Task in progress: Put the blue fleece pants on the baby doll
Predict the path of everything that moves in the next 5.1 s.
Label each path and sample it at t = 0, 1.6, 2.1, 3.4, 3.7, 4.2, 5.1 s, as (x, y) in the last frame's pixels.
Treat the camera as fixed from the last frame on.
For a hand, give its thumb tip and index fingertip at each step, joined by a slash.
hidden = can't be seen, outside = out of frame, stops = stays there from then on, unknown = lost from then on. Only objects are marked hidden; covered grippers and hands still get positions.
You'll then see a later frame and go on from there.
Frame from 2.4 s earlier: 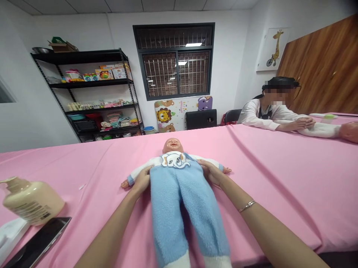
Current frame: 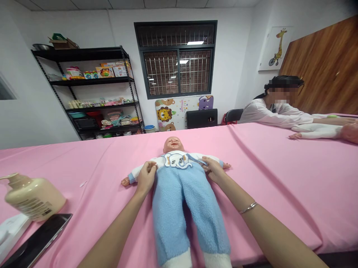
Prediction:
right hand: (201, 158)/(204, 160) (207, 156)/(207, 163) (215, 166)/(217, 159) (197, 157)/(195, 157) (199, 153)/(201, 161) unknown

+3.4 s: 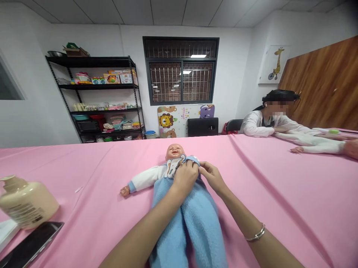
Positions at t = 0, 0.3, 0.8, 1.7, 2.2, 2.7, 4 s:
blue fleece pants: (186, 207) (186, 207) (188, 207) (180, 201) stops
left hand: (194, 169)/(195, 164) (195, 171)/(194, 170) (198, 174)/(197, 169) (167, 166)/(164, 173) (162, 170)/(163, 178) (160, 170)/(161, 175) (157, 172)/(157, 175)
right hand: (198, 168)/(196, 166) (201, 163)/(202, 172) unknown

